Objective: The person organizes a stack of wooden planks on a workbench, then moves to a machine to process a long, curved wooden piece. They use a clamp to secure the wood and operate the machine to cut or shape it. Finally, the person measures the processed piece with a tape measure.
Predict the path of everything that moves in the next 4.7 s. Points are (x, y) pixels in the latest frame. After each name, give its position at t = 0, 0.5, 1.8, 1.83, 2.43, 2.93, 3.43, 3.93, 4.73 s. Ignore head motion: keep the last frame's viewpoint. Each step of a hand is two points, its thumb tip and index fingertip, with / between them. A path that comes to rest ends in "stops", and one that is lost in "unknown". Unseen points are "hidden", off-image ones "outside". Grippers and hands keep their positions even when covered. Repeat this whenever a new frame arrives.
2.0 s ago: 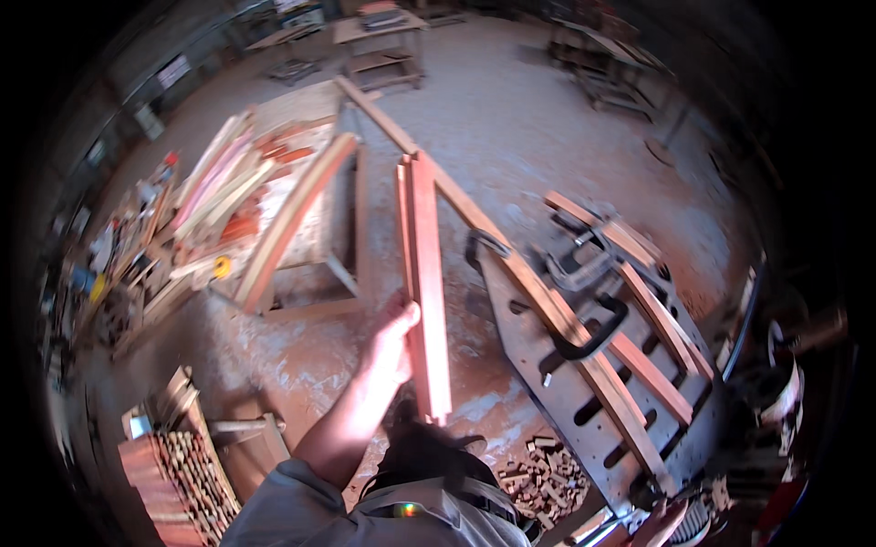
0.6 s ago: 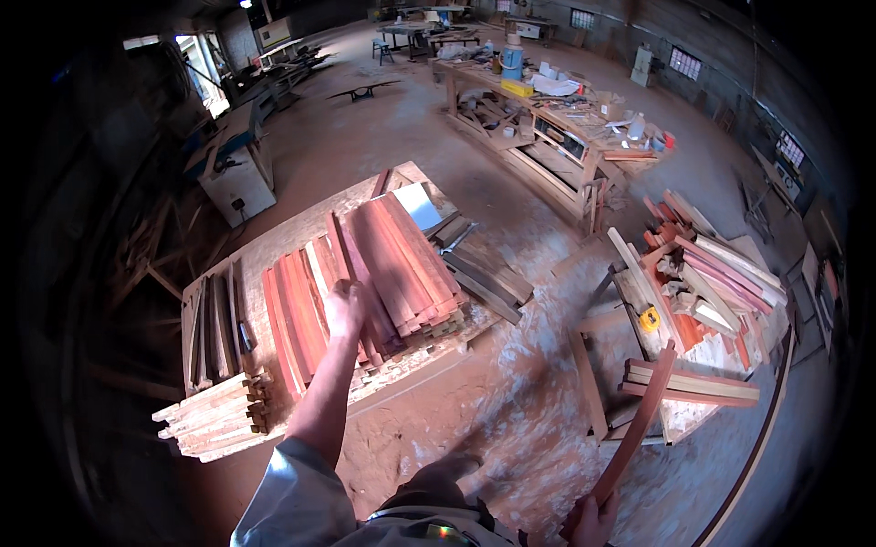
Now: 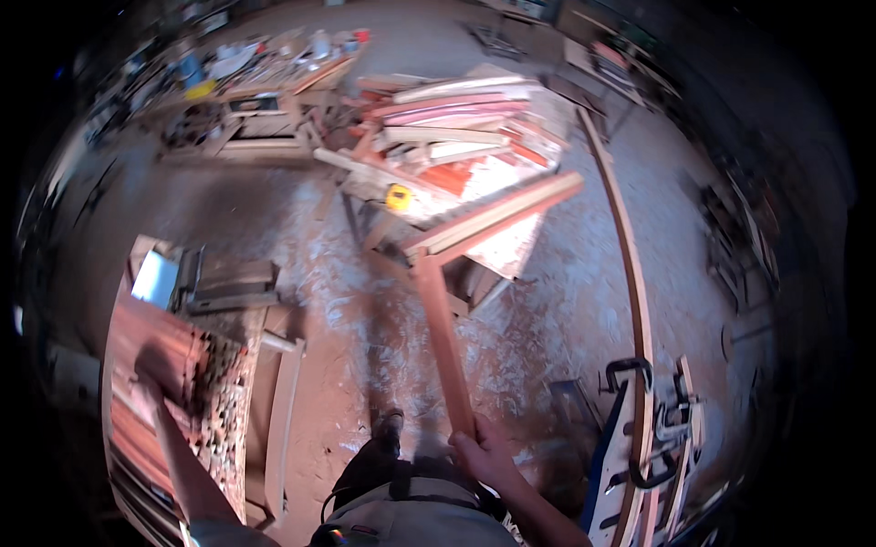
reddish wooden plank: (446, 353) (503, 433) (622, 537) (621, 538) (583, 546) (582, 536) (610, 535) stops
left hand: (153, 359)/(147, 364) (520, 463)/(545, 453) outside outside outside outside (637, 541)/(644, 538) (638, 528)/(649, 523) (448, 280)/(451, 286)
right hand: (459, 438)/(461, 425) (530, 501)/(519, 500) outside outside outside outside outside outside (614, 478)/(617, 474)

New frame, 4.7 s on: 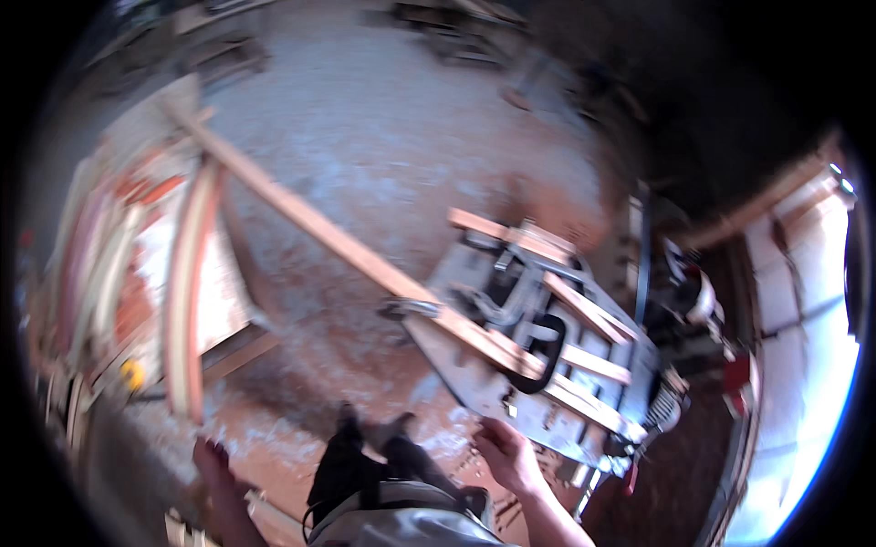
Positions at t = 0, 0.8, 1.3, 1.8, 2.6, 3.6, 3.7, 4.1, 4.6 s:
yellow tape measure: (133, 372) (133, 372) (140, 390) (206, 452) hidden hidden hidden (221, 467) (221, 463)
left hand: (203, 433)/(209, 432) (159, 389)/(144, 387) (144, 387)/(139, 378) (228, 452)/(216, 434) (256, 489)/(257, 493) (213, 424)/(216, 433) (219, 435)/(223, 444) (220, 455)/(230, 464) (221, 444)/(224, 445)
right hand: (480, 439)/(481, 423) (414, 389)/(413, 384) (302, 416)/(307, 406) (231, 452)/(235, 454) (221, 261)/(221, 267) (212, 240)/(214, 252) (212, 240)/(213, 253) (219, 242)/(223, 249) (224, 231)/(228, 238)

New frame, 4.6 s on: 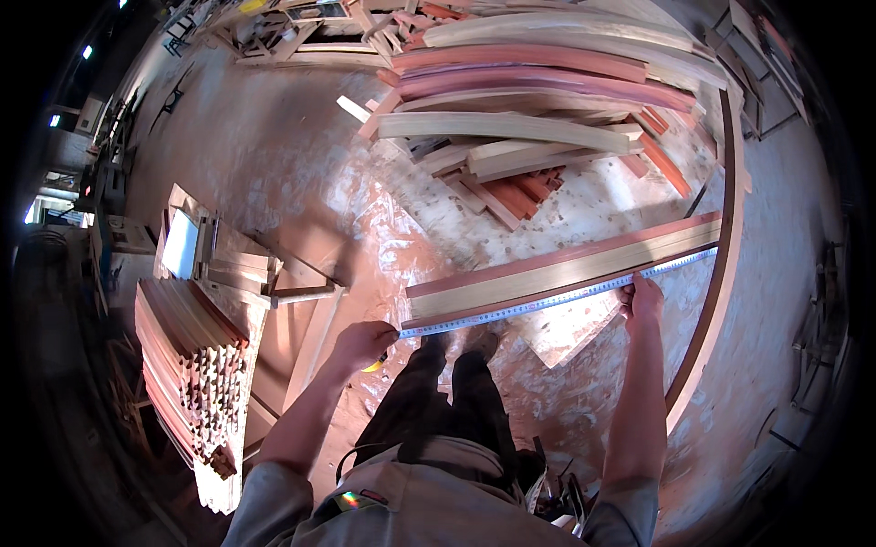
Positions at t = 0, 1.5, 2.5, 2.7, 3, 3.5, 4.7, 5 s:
yellow tape measure: (374, 361) (372, 363) (376, 335) (376, 323) (377, 329) (380, 340) stops
left hand: (394, 338)/(392, 334) (389, 339)/(393, 339) (397, 313)/(397, 313) (398, 303)/(399, 305) (399, 299)/(401, 302) (399, 316)/(398, 320) stops
right hand: (637, 272)/(631, 283) (640, 270)/(633, 279) (644, 249)/(643, 260) (647, 243)/(646, 254) (647, 241)/(647, 255) (646, 256)/(641, 262) (651, 257)/(648, 270) (653, 256)/(650, 270)

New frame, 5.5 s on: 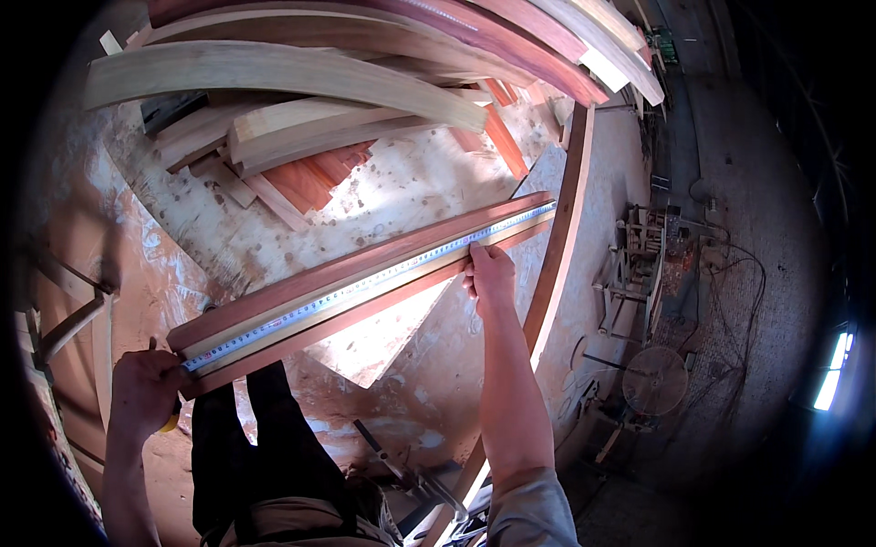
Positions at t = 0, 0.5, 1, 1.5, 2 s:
yellow tape measure: (167, 417) (178, 410) (169, 407) (152, 389) (163, 301)
left hand: (178, 377)/(180, 375) (187, 367)/(186, 364) (182, 363)/(184, 358) (167, 350)/(169, 343) (187, 256)/(187, 267)
right hand: (473, 243)/(469, 257) (481, 246)/(479, 257) (478, 243)/(477, 255) (472, 269)/(463, 275) (370, 413)/(365, 416)

